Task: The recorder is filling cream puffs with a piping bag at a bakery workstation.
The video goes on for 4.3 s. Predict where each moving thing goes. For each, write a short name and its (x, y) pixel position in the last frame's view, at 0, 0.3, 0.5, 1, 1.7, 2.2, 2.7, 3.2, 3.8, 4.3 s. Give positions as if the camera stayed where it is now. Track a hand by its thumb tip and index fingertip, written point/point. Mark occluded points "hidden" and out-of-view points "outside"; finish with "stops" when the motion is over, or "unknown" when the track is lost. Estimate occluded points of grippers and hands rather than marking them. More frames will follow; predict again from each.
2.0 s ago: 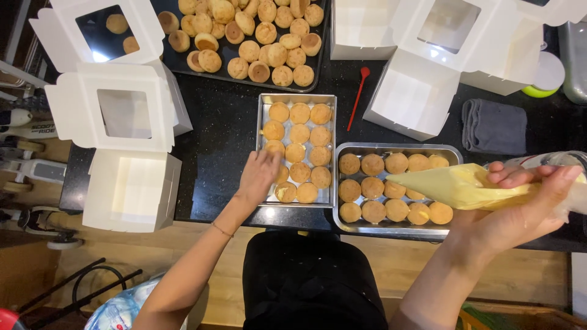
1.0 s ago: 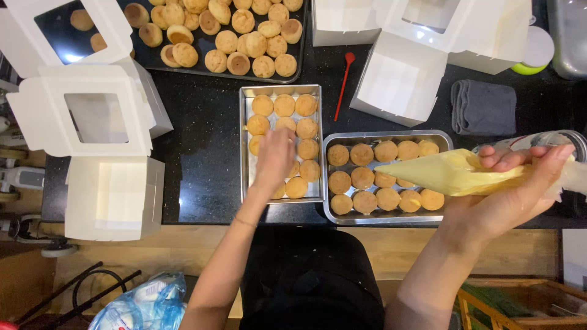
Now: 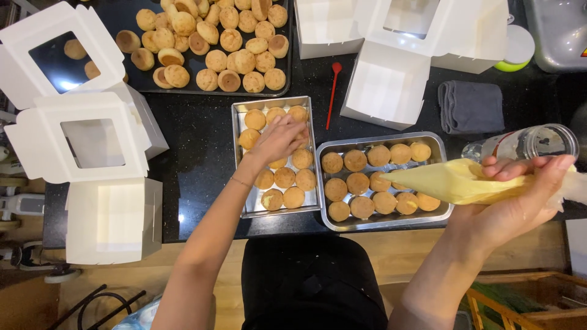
piping bag of yellow cream: (459, 182) (463, 181) (467, 182) (467, 184) (460, 185) (452, 186) (435, 178) (441, 181) (459, 196) (518, 257)
golden cream puff: (272, 199) (272, 199) (272, 199) hidden hidden hidden (277, 194) (287, 187) stops
golden cream puff: (293, 197) (293, 197) (293, 197) (293, 197) (289, 196) (304, 185) stops
left hand: (302, 140)/(302, 134) (302, 141)/(303, 136) (301, 161)/(305, 145) (308, 187)/(306, 160) (290, 191)/(278, 180) (282, 186)/(267, 183) (269, 188)/(263, 188) (283, 157)/(275, 143) (282, 160)/(283, 146) (264, 87)/(309, 124)
right hand: (566, 170)/(524, 178) (573, 175)/(534, 179) (577, 176)/(537, 181) (572, 179)/(538, 183) (561, 178)/(536, 183) (549, 176)/(524, 181) (529, 164)/(501, 172) (539, 169)/(508, 177) (555, 199)/(533, 203) outside

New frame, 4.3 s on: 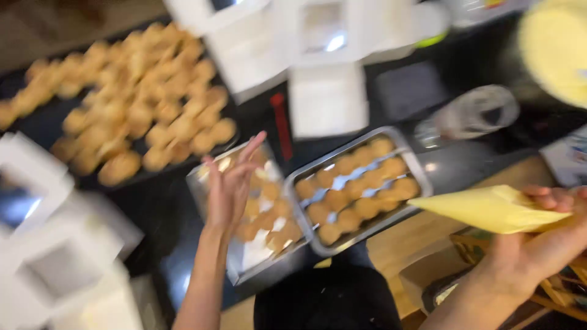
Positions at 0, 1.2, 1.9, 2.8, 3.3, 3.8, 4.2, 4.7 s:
piping bag of yellow cream: (493, 209) outside (339, 120) (317, 123) (302, 137) (289, 162) (281, 160) (287, 158)
golden cream puff: hidden hidden hidden (133, 111) (214, 163) (226, 181) stops
left hand: (210, 162)/(267, 175) (533, 155)/(527, 125) (168, 150)/(157, 149) (155, 116)/(121, 104) (200, 174)/(214, 155) (218, 194)/(230, 178) (214, 194)/(225, 168) (213, 195)/(218, 165)
right hand: outside/(568, 214) outside (368, 79)/(357, 86) (352, 87)/(334, 90) (388, 89)/(350, 90) (385, 133)/(343, 115) (375, 115)/(327, 116) (389, 107)/(342, 108)

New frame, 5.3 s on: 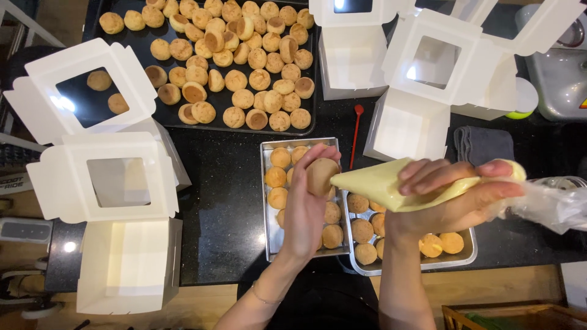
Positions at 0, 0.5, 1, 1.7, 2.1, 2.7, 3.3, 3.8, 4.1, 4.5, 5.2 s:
piping bag of yellow cream: (396, 185) (379, 185) (358, 172) (443, 171) (436, 177) (335, 258) (414, 245) (475, 276) (471, 313) outside outside
square-cornered metal tray of puffs: (305, 199) (305, 199) (305, 199) (305, 199) (305, 199) (305, 199) (305, 199) (305, 199) (305, 199) (305, 199) (276, 186)
golden cream puff: (322, 176) (314, 176) (298, 169) (269, 191) hidden hidden hidden (276, 246) stops
left hand: (304, 170)/(325, 149) (290, 167)/(316, 154) (273, 160)/(301, 144) (272, 196)/(276, 181) (288, 239)/(275, 226) (373, 193)/(414, 165) (459, 126)/(433, 156) (564, 322)/(572, 308) (344, 271)/(345, 268) (344, 249)/(337, 232) (245, 186)/(232, 189)
right hand: (525, 201)/(479, 167) (484, 201)/(445, 171) (414, 146)/(395, 144) (533, 159)/(496, 164) (517, 162)/(486, 173) (377, 193)/(369, 226) (449, 213)/(430, 226) (518, 256)/(498, 244) (506, 307)/(495, 308) outside outside

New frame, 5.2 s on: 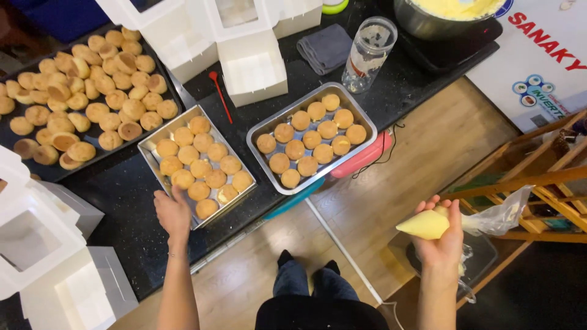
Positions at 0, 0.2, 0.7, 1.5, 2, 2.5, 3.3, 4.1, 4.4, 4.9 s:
piping bag of yellow cream: (431, 224) (431, 228) (438, 224) (472, 262) (459, 275) (474, 234) (279, 86) (218, 78) (219, 75) (202, 68)
square-cornered metal tray of puffs: (197, 167) (198, 167) (235, 153) (313, 121) (291, 90) stops
shiny rectangular metal tray: hidden hidden hidden hidden hidden (360, 232) (232, 174) (213, 171) stops
golden cream puff: (206, 209) (206, 209) (235, 211) (304, 168) (329, 155) stops
golden cream puff: (198, 191) (198, 191) (232, 183) (298, 148) (322, 136) stops
golden cream puff: (227, 194) (227, 194) (266, 192) (330, 155) (356, 142) stops
golden cream puff: (242, 182) (242, 182) (285, 177) (346, 143) (372, 128) stops
left hand: (175, 186)/(168, 196) (171, 186)/(167, 195) (198, 178)/(196, 187) (275, 139)/(268, 145) (314, 167)/(323, 168) (331, 239)/(330, 239) (224, 228)/(225, 225) (51, 82)/(33, 89) (16, 113)/(10, 124) (29, 104)/(21, 110)
right hand: (458, 203)/(447, 207) (462, 206)/(451, 209) (472, 207)/(460, 208) (509, 252)/(498, 252) (493, 269)/(482, 265) (511, 225)/(500, 224) (304, 35)/(293, 54) (230, 37)/(224, 51) (232, 35)/(224, 48) (215, 30)/(207, 41)

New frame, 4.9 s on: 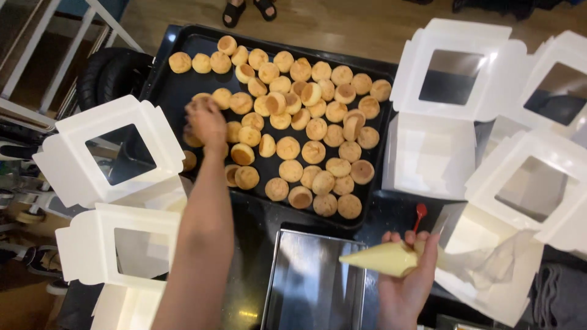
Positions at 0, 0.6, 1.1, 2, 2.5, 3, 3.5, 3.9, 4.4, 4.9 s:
piping bag of yellow cream: (393, 258) (395, 281) outside outside outside outside outside outside outside outside
golden cream puff: (201, 101) (225, 98) (326, 255) outside outside outside outside (327, 328) (315, 309) (315, 259)
left hand: (210, 104)/(201, 103) (232, 95)/(224, 84) (308, 249)/(322, 239) outside/(337, 319) outside/(341, 315) outside/(341, 309) (314, 315)/(342, 305) (305, 305)/(328, 290) (294, 289)/(321, 279) (320, 256)/(318, 244)
right hand: (440, 239)/(422, 241) (448, 260)/(422, 263) outside outside outside outside outside outside (403, 325)/(417, 310) outside

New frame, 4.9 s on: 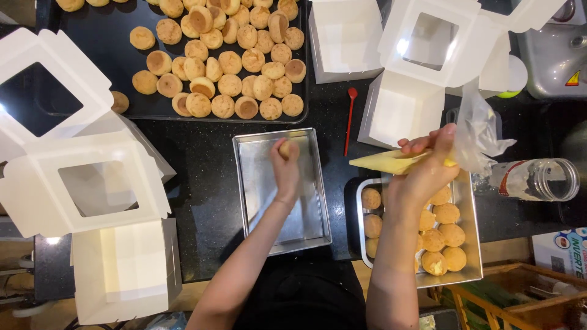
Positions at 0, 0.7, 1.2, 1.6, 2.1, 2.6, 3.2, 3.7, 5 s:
piping bag of yellow cream: (404, 162) (323, 170) (327, 182) (367, 152) (361, 137) (363, 135) (405, 151) (402, 181) (399, 170)
golden cream puff: (287, 148) hidden hidden hidden (307, 143) stops
golden cream puff: hidden hidden hidden hidden (208, 33) (210, 11) (321, 138) (340, 167) (327, 166)
left hand: (291, 145)/(288, 139) (328, 133)/(339, 139) (357, 52)/(360, 90) (386, 102)/(382, 104) (213, 51)/(218, 33) (239, 34)/(215, 11) (311, 142)/(324, 128) (324, 169)/(338, 158) (310, 159)/(331, 141)
right hand: (454, 127)/(433, 140) (369, 131)/(310, 121) (339, 134)/(341, 163) (387, 119)/(386, 93) (391, 101)/(377, 108) (392, 96)/(378, 106) (500, 152)/(449, 123) (480, 201)/(435, 161) (476, 183)/(456, 120)

